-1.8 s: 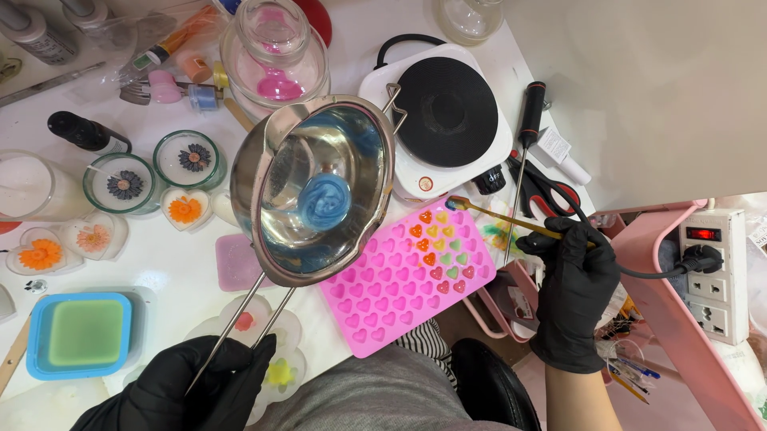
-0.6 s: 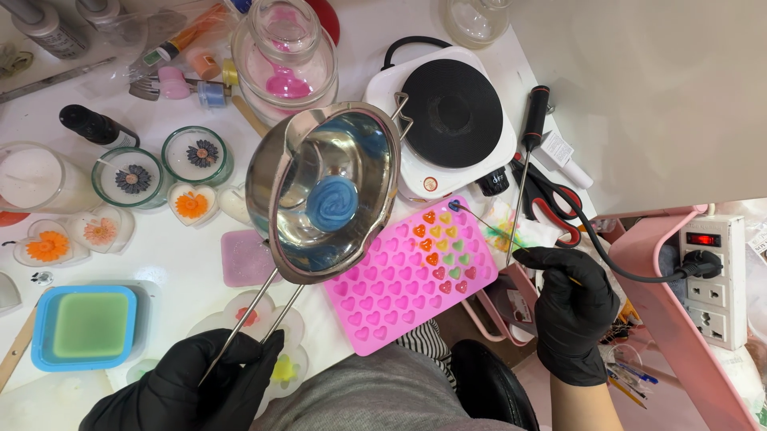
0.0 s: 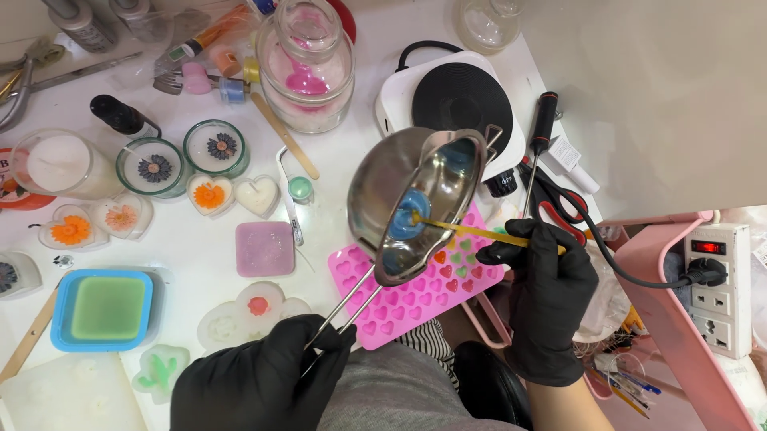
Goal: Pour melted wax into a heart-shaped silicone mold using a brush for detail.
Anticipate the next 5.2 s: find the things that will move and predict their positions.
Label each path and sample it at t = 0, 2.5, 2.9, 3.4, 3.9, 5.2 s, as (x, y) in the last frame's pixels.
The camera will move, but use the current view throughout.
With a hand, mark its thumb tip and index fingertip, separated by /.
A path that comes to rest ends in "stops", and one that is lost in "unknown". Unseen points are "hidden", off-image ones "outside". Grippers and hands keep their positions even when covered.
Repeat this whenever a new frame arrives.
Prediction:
stainless steel melting pot with wire handle: (416, 206) (340, 193) (398, 202) (425, 203) (390, 182) (376, 183)
long thin gold spoon: (482, 233) (530, 238) (526, 222) (479, 231) (533, 236) (531, 241)
left hand: (333, 348)/(311, 322) (280, 387)/(256, 373) (322, 343)/(293, 328) (346, 340)/(323, 325) (321, 325)/(295, 306) (313, 336)/(292, 326)
right hand: (541, 235)/(524, 229) (586, 254)/(582, 248) (611, 237)/(586, 228) (552, 231)/(531, 227) (601, 244)/(577, 239) (591, 256)/(582, 250)

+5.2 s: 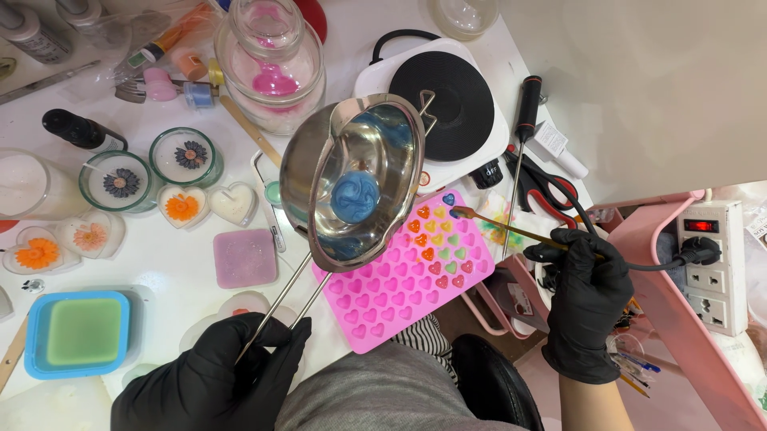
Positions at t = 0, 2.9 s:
left hand: (298, 344)/(275, 336) (315, 382)/(288, 371)
right hand: (579, 243)/(569, 237) (592, 232)/(570, 228)

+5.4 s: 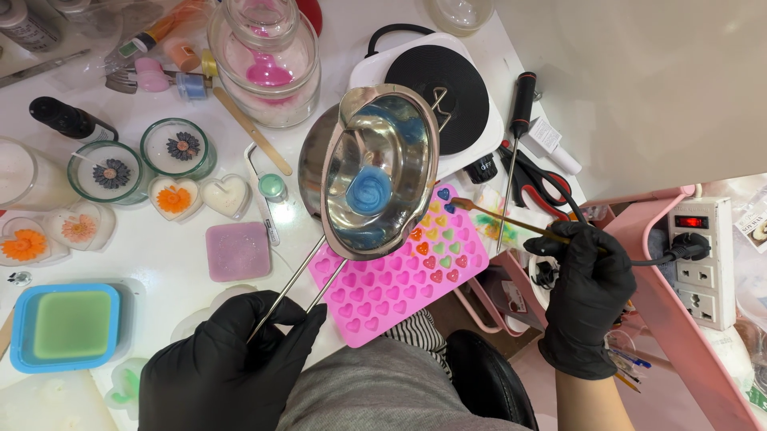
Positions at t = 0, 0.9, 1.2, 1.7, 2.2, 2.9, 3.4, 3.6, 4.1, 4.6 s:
stainless steel melting pot with wire handle: (370, 172) (391, 183) (380, 179) (372, 168) (371, 169) (372, 173) (391, 179) (396, 180) (383, 170) (384, 173)
long thin gold spoon: (519, 224) (457, 215) (488, 217) (523, 225) (521, 226) (521, 221) (465, 204) (462, 210) (525, 228) (523, 235)
left hand: (300, 374)/(277, 364) (336, 328)/(311, 318) (323, 327)/(299, 314) (315, 320)/(289, 314) (313, 323)/(287, 313) (315, 324)/(293, 314) (335, 323)/(310, 306) (338, 327)/(314, 311) (322, 325)/(301, 310) (323, 323)/(301, 312)
right hand: (580, 236)/(569, 229) (528, 214)/(506, 209) (564, 218)/(538, 215) (593, 236)/(569, 228) (583, 236)/(564, 230) (585, 227)/(561, 226) (527, 199)/(513, 191) (528, 200)/(505, 198) (598, 229)/(570, 227) (589, 244)/(575, 238)

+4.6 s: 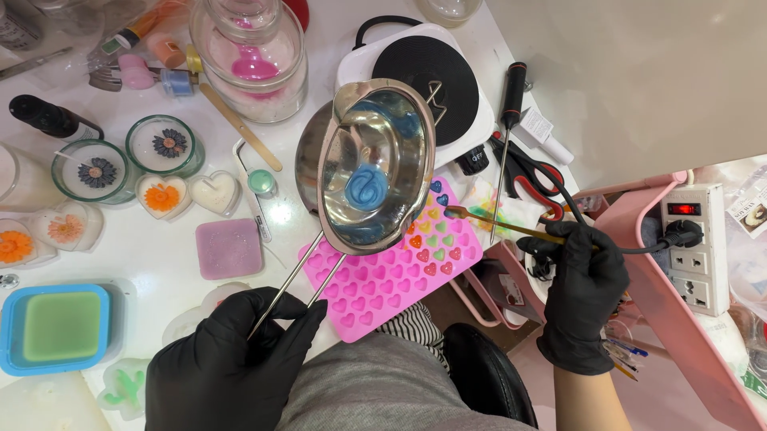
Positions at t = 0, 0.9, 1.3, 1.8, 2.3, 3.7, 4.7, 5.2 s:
stainless steel melting pot with wire handle: (367, 168) (394, 178) (383, 175) (353, 156) (358, 160) (382, 168) (373, 158) (412, 167)
long thin gold spoon: (511, 227) (451, 212) (490, 220) (514, 227) (509, 232) (504, 222) (525, 218) (489, 192)
left hand: (308, 322)/(285, 311) (331, 321)/(309, 308) (324, 322)/(299, 308) (294, 320)/(271, 303) (301, 320)/(277, 309) (320, 318)/(295, 303) (309, 312)/(282, 300) (347, 315)/(317, 296)
right hand: (575, 234)/(562, 229) (523, 209)/(499, 205) (562, 222)/(536, 219) (582, 234)/(558, 227) (570, 244)/(556, 235) (577, 222)/(548, 221) (597, 227)/(577, 219) (563, 204)/(546, 196)

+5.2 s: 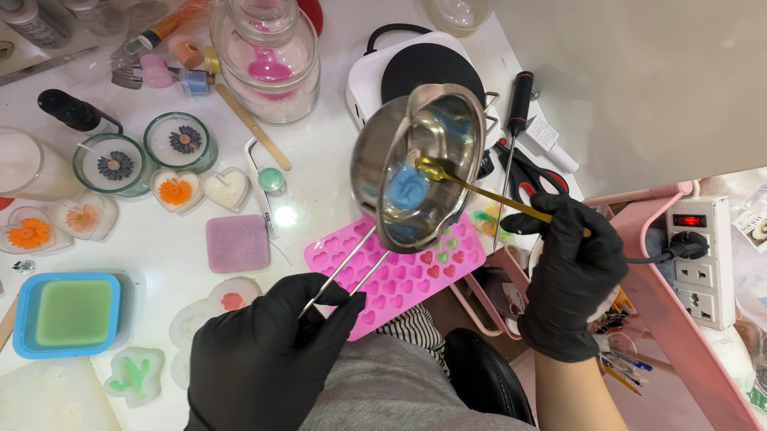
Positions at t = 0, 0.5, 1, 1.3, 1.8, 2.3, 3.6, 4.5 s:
stainless steel melting pot with wire handle: (418, 168) (430, 165) (413, 152) (406, 149) (405, 150) (461, 152) (468, 126) (468, 134)
long thin gold spoon: (494, 196) (491, 213) (531, 225) (518, 225) (523, 223) (539, 195) (527, 230) (533, 229)
left hand: (350, 308)/(322, 288) (360, 299)/(336, 283) (345, 296)/(315, 277) (337, 297)/(310, 284) (335, 298)/(311, 283) (387, 290)/(361, 265) (394, 264)/(369, 248) (392, 270)/(370, 254)
right hand: (566, 209)/(550, 202) (563, 208)/(539, 207) (602, 230)/(577, 225) (582, 230)/(562, 226) (590, 227)/(566, 225) (640, 215)/(607, 205) (598, 235)/(573, 228) (607, 239)/(586, 234)

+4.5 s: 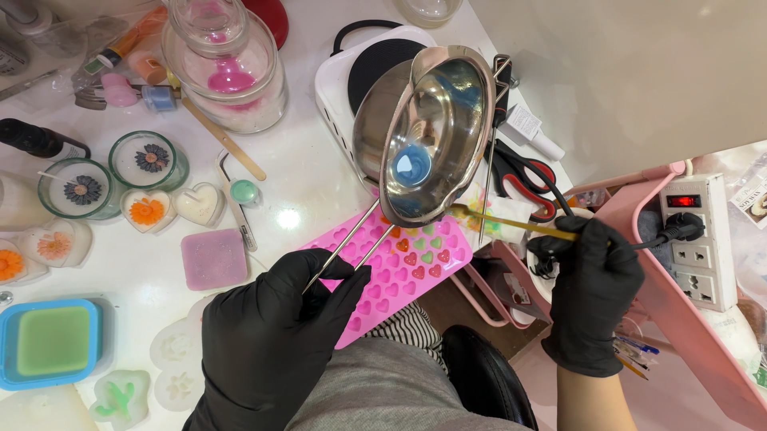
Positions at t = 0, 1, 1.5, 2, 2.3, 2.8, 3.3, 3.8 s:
stainless steel melting pot with wire handle: (424, 136) (432, 138) (428, 137) (436, 144) (418, 137) (397, 126) (406, 130) (434, 165)
long thin gold spoon: (518, 224) (528, 213) (531, 211) (485, 183) (513, 198) (504, 216) (507, 218) (539, 202)
left hand: (359, 283)/(332, 269) (363, 285)/(340, 272) (363, 282)/(336, 268) (366, 289)/(341, 272) (357, 289)/(330, 276) (337, 288)/(313, 272) (347, 288)/(318, 272) (367, 298)/(339, 281)
right hand: (593, 229)/(572, 225) (603, 205)/(570, 209) (608, 204)/(583, 207) (567, 171)/(539, 171) (597, 187)/(569, 192) (577, 212)/(552, 210) (577, 217)/(557, 212) (634, 212)/(613, 206)

